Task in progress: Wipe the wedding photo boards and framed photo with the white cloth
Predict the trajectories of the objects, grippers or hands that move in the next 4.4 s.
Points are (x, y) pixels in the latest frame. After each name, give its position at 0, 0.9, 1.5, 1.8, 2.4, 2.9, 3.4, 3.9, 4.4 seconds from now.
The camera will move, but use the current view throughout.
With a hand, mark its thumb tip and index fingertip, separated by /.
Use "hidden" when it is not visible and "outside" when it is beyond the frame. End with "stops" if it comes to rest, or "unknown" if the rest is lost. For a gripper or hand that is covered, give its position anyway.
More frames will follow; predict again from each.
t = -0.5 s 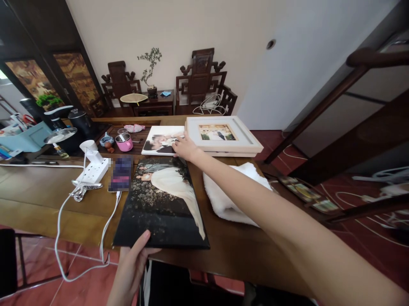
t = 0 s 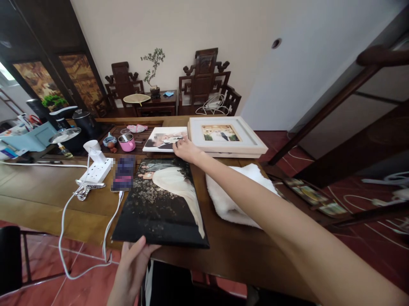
dark wedding photo board: (162, 201) (161, 155) (163, 154) (161, 157) (160, 155) hidden hidden hidden hidden
white wedding photo board: (166, 139) (162, 131) (164, 134) (166, 139) (166, 139) stops
framed golden-toned wedding photo: (222, 133) (222, 133) (222, 133) (222, 133) (222, 133) (222, 133) (228, 130) (230, 130) (242, 126)
left hand: (146, 231)/(139, 211) (155, 169)/(148, 168) (164, 159)/(159, 160) (164, 157)/(160, 154) (165, 155)/(163, 150) (166, 155)/(162, 149) (169, 152)/(167, 150) (173, 153)/(174, 155) (202, 137)/(200, 135)
right hand: (179, 147)/(175, 145) (182, 131)/(176, 132) (179, 140)/(174, 139) (180, 150)/(175, 146) (181, 150)/(176, 149) (223, 124)/(226, 117) (248, 140)/(251, 140) (252, 140)/(258, 141) (252, 136)/(256, 134)

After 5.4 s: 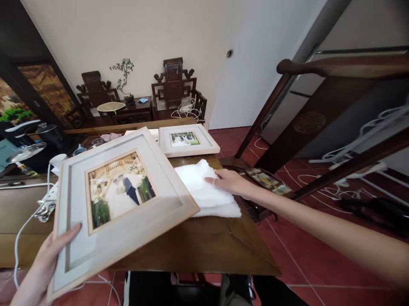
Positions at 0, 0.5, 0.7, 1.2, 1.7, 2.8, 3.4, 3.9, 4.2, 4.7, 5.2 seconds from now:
white cloth: (204, 189) (203, 189) (203, 191) (207, 195) (206, 196) (197, 180) (208, 185) (214, 154) (221, 149) (199, 183) (192, 178)
framed golden-toned wedding photo: (120, 192) (121, 209) (121, 212) (124, 216) (125, 217) (139, 215) (160, 208) (162, 208) stops
left hand: (81, 231)/(79, 224) (79, 249)/(69, 242) (84, 246)/(75, 242) (89, 247)/(82, 242) (93, 245)/(86, 243) (108, 231)/(108, 224) (130, 220)/(129, 214) (129, 219)/(130, 214) (129, 219)/(129, 215) (132, 217)/(133, 215) (131, 205)/(126, 204)
right hand: (206, 181)/(213, 181) (216, 181)/(222, 177) (214, 181)/(218, 175) (218, 188)/(222, 182) (214, 177)/(216, 182) (209, 193)/(203, 187) (204, 167)/(205, 164) (216, 159)/(216, 151) (219, 143)/(226, 136) (198, 203)/(196, 209) (196, 201)/(197, 202)

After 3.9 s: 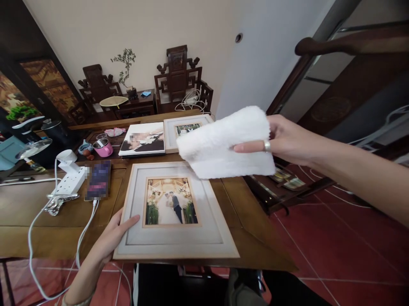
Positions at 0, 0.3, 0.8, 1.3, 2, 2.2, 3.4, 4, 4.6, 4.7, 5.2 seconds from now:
white cloth: (227, 144) (236, 139) (209, 176) (203, 172) (228, 153) (237, 160) (224, 165) (232, 140) (211, 165) (211, 170) (201, 161)
left hand: (138, 212)/(139, 208) (138, 213)/(138, 208) (141, 210)/(141, 209) (139, 198)/(134, 197) (139, 198)/(134, 198) (139, 198)/(134, 199) (139, 199)/(133, 200) (138, 199)/(133, 199) (138, 198)/(133, 202) (137, 198)/(133, 201) (140, 192)/(141, 178)
right hand: (232, 149)/(233, 139) (237, 129)/(245, 122) (210, 196)/(207, 202) (208, 194)/(210, 195) (235, 135)/(239, 137) (243, 120)/(243, 125) (226, 140)/(227, 147) (242, 146)/(234, 143) (208, 186)/(197, 184) (206, 194)/(197, 193) (210, 183)/(192, 179)

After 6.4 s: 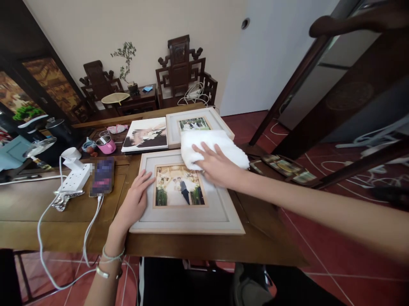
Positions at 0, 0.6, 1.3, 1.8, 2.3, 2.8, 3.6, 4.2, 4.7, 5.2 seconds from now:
white cloth: (212, 150) (227, 207) (233, 211) (201, 150) (203, 209) (183, 161) (182, 151) (185, 202) (191, 154) (172, 152)
left hand: (147, 189)/(157, 179) (146, 189)/(158, 178) (150, 188)/(156, 175) (149, 189)/(156, 176) (148, 188)/(155, 176) (146, 188)/(154, 175) (148, 185)/(152, 171) (148, 184)/(151, 171) (146, 190)/(157, 176) (145, 189)/(158, 177)
right hand: (208, 170)/(196, 166) (216, 255)/(197, 235) (205, 257)/(194, 243) (194, 173)/(185, 169) (189, 262)/(174, 242) (178, 187)/(167, 184) (173, 174)/(165, 175) (166, 247)/(160, 236) (188, 178)/(172, 174) (171, 170)/(164, 174)

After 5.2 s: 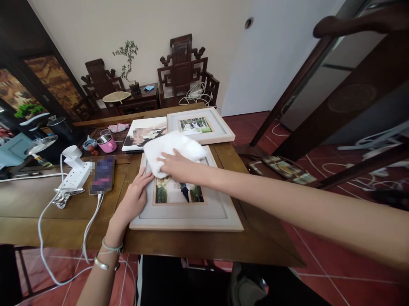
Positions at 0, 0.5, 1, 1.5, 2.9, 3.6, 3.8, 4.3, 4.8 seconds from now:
white cloth: (173, 151) (228, 155) (223, 155) (219, 156) (240, 175) (223, 212) (214, 177) (215, 172) (207, 173)
right hand: (171, 170)/(164, 174) (224, 177)/(210, 179) unknown

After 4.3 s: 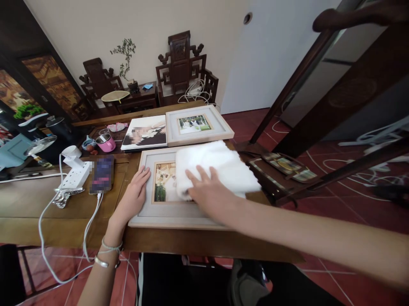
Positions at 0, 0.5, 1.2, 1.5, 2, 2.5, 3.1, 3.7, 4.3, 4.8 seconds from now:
white cloth: (214, 170) (206, 171) (202, 208) (194, 152) (204, 208) (190, 148) (187, 189) (187, 191) (173, 156) (179, 187)
left hand: (146, 183)/(153, 172) (146, 184)/(155, 172) (147, 185)/(154, 172) (148, 184)/(154, 172) (148, 184)/(154, 172) (148, 184)/(154, 172) (149, 183)/(155, 172) (149, 181)/(154, 171) (148, 181)/(148, 163) (145, 180)/(149, 166)
right hand: (205, 201)/(192, 195) (201, 201)/(187, 196) (193, 252)/(174, 238) (192, 178)/(178, 174) (201, 264)/(174, 244) (181, 173)/(173, 170) (179, 221)/(170, 219) (174, 232)/(163, 222) (162, 180)/(156, 178) (163, 227)/(155, 217)

